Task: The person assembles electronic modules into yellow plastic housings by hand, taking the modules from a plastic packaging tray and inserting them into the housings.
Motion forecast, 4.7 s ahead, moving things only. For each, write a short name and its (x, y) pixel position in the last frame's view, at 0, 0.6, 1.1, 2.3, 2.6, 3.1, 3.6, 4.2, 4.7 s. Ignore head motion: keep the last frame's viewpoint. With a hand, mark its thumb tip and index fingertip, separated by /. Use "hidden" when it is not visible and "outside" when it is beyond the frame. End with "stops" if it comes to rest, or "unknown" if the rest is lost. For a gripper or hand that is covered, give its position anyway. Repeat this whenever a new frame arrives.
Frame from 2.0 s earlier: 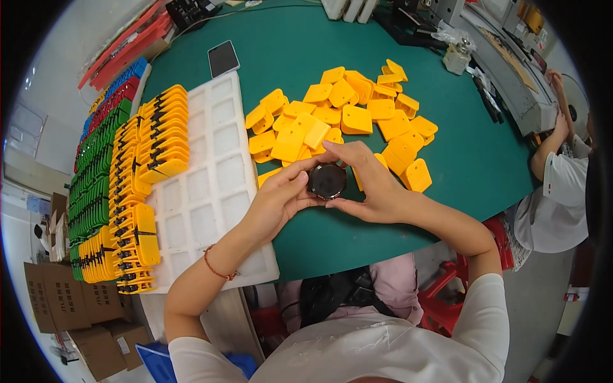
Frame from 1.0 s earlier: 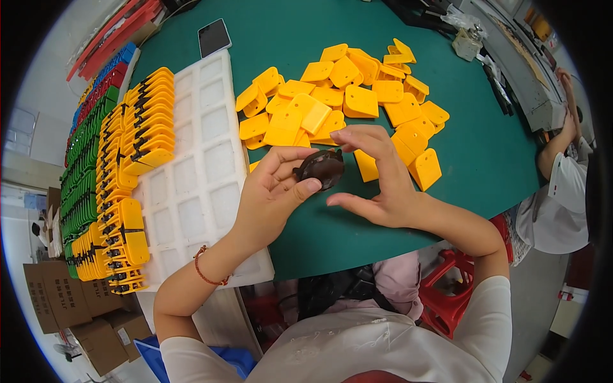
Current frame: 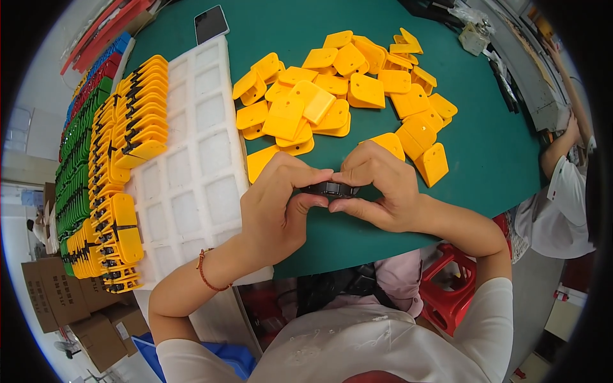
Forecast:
black round watch module: (329, 190) (331, 192) (336, 185) (334, 181) (312, 169) (292, 159) (288, 157) (306, 169) (303, 178)
yellow plastic clip: (333, 118) (333, 118) (333, 118) (333, 118) (333, 118) (333, 118) (350, 122) (331, 140) (324, 144)
left hand: (321, 192)/(325, 174) (321, 191)/(328, 176) (335, 197)/(330, 169) (332, 201)/(325, 178) (325, 188)/(320, 143) (285, 171)/(297, 144) (270, 151)/(295, 133) (304, 177)/(304, 148) (311, 192)/(304, 161)
right hand: (334, 211)/(343, 183) (336, 209)/(345, 189) (345, 201)/(355, 183) (343, 196)/(356, 184) (346, 169)/(340, 146) (347, 155)/(338, 138) (370, 137)/(370, 130) (361, 176)/(369, 145) (431, 117)/(371, 83)

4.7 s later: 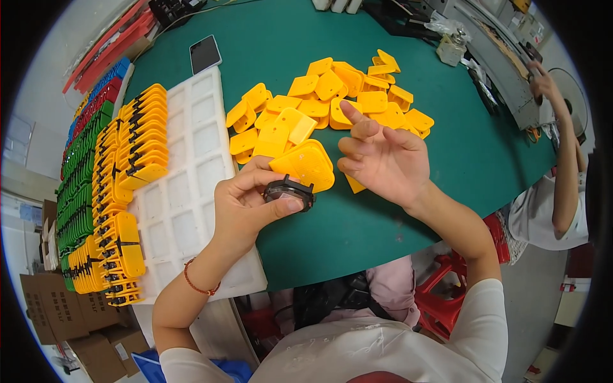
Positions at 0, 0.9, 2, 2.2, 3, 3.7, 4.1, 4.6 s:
black round watch module: (289, 195) (299, 202) (276, 173) (276, 171) (267, 168) (287, 189) (296, 197) (149, 179)
yellow plastic clip: (306, 165) (313, 177) (327, 159) (327, 169) (287, 199) (265, 201) (276, 206) hidden
yellow plastic clip: (355, 183) (355, 183) (355, 183) (355, 183) (358, 171) (342, 164) (325, 186) (178, 162)
left hand: (297, 208)/(290, 181) (308, 213)/(303, 189) (283, 186)/(267, 164) (284, 188)/(267, 167) (277, 168)/(271, 148) (310, 205)/(286, 168) (308, 203)/(298, 164) (174, 181)/(160, 158)
right hand: (401, 132)/(345, 106) (333, 195)/(311, 143) (352, 162)/(358, 163) (352, 159)/(358, 167) (351, 173)/(360, 142) (360, 165)/(356, 148) (342, 185)/(342, 175) (411, 185)/(421, 125)

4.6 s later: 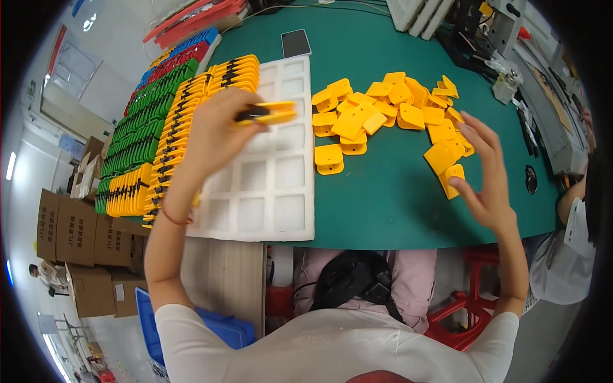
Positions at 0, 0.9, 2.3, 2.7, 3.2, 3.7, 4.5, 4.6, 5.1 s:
black round watch module: (251, 115) hidden (219, 127) stops
black round watch module: (531, 179) (531, 179) (366, 153) (374, 155) (376, 163) (376, 165) (378, 167) (373, 165) (375, 173)
yellow plastic clip: (275, 113) (236, 132) stops
left hand: (265, 128)/(261, 105) (230, 138)/(243, 103) (342, 123)/(367, 131) (356, 140)/(376, 132) (367, 156)/(381, 134) (370, 161)/(381, 136) (373, 166)/(382, 136) (374, 169)/(380, 136) (370, 176)/(375, 159)
right hand: (451, 178)/(464, 129) (533, 189)/(555, 167) (383, 180)/(385, 146) (385, 177)/(389, 147) (386, 180)/(384, 153) (387, 181)/(383, 155) (385, 182)/(383, 158) (383, 185)/(382, 157) (382, 183)/(391, 167)

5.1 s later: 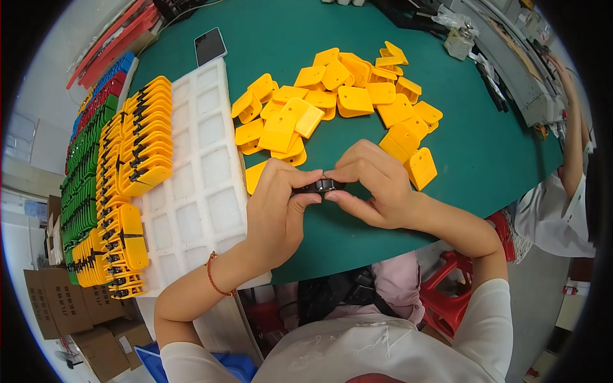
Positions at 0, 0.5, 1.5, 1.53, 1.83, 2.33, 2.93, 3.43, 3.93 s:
black round watch module: (321, 186) (327, 202) (329, 205) (329, 205) (325, 196) (318, 187) (294, 170) (298, 166) (299, 188)
yellow plastic clip: (399, 143) (399, 143) (399, 143) (399, 143) (399, 143) (399, 143) (377, 137) (363, 191) (329, 209)
left hand: (315, 193)/(316, 174) (299, 201)/(321, 189) (320, 205)/(322, 196) (320, 206)/(322, 197) (331, 206)/(322, 190) (326, 201)/(311, 186) (276, 166)/(293, 147) (292, 179)/(278, 154) (299, 194)/(286, 170)
right hand: (331, 199)/(338, 179) (330, 214)/(343, 201) (335, 213)/(346, 202) (334, 213)/(346, 203) (340, 204)/(352, 189) (338, 208)/(335, 180) (390, 150)/(393, 127) (388, 197)/(378, 161) (358, 216)/(365, 213)

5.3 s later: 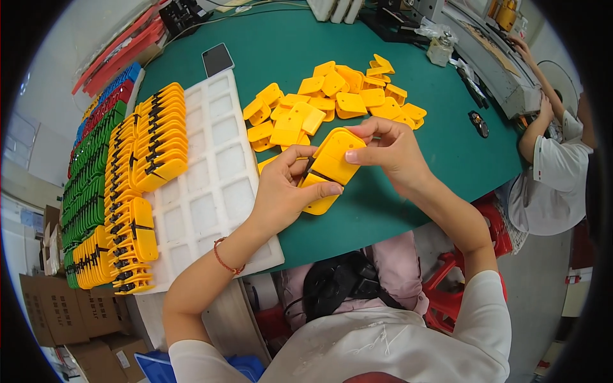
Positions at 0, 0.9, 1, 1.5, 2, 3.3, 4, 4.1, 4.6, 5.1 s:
black round watch module: (326, 177) (149, 200) (143, 208) (152, 201) (149, 188) (156, 187) stops
black round watch module: (479, 124) (479, 124) (479, 124) (479, 124) (479, 124) (339, 159) (317, 162) (318, 164) (315, 166) (316, 169)
yellow plastic clip: (319, 194) hidden hidden hidden hidden (146, 195) stops
yellow plastic clip: (338, 155) (172, 197) (164, 206) (172, 200) (167, 188) (173, 184) stops
left hand: (339, 187)/(321, 154) (154, 212)/(150, 192) (149, 219)/(144, 201) (155, 215)/(153, 194) (157, 196)/(151, 178) (307, 141)/(330, 138) (298, 148)/(313, 137) (306, 158)/(317, 139) (313, 165)/(318, 139) (316, 168)/(320, 141)
right hand: (349, 159)/(349, 138) (372, 201)/(350, 212) (370, 202)/(349, 212) (397, 215)/(381, 214) (440, 174)/(428, 171) (352, 176)/(334, 110) (338, 173)/(332, 143) (339, 173)/(334, 142) (342, 178)/(336, 151) (342, 182)/(336, 161)

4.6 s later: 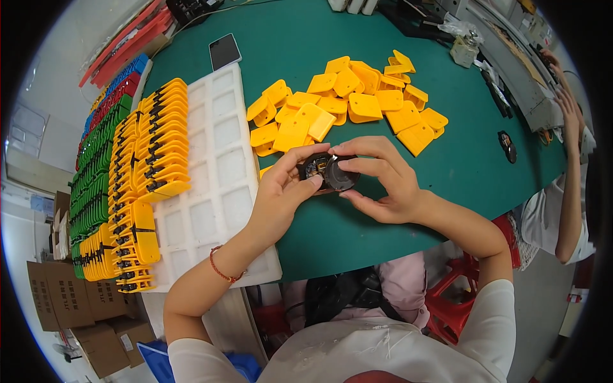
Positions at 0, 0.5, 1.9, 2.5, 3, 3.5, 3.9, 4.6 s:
black round watch module: (324, 172) (325, 176) (331, 179) (334, 181) (334, 183) (331, 182) (337, 189) (345, 212)
left hand: (319, 177)/(327, 147) (322, 180)/(329, 149) (318, 180)/(330, 142) (321, 186)/(334, 147) (321, 188)/(334, 149) (330, 196)/(328, 162) (340, 202)/(335, 176) (347, 218)/(345, 203)
right hand: (350, 191)/(345, 165) (350, 195)/(344, 176) (348, 197)/(340, 177) (347, 200)/(343, 182) (348, 200)/(341, 182) (345, 206)/(337, 180) (347, 198)/(350, 176) (349, 220)/(364, 206)

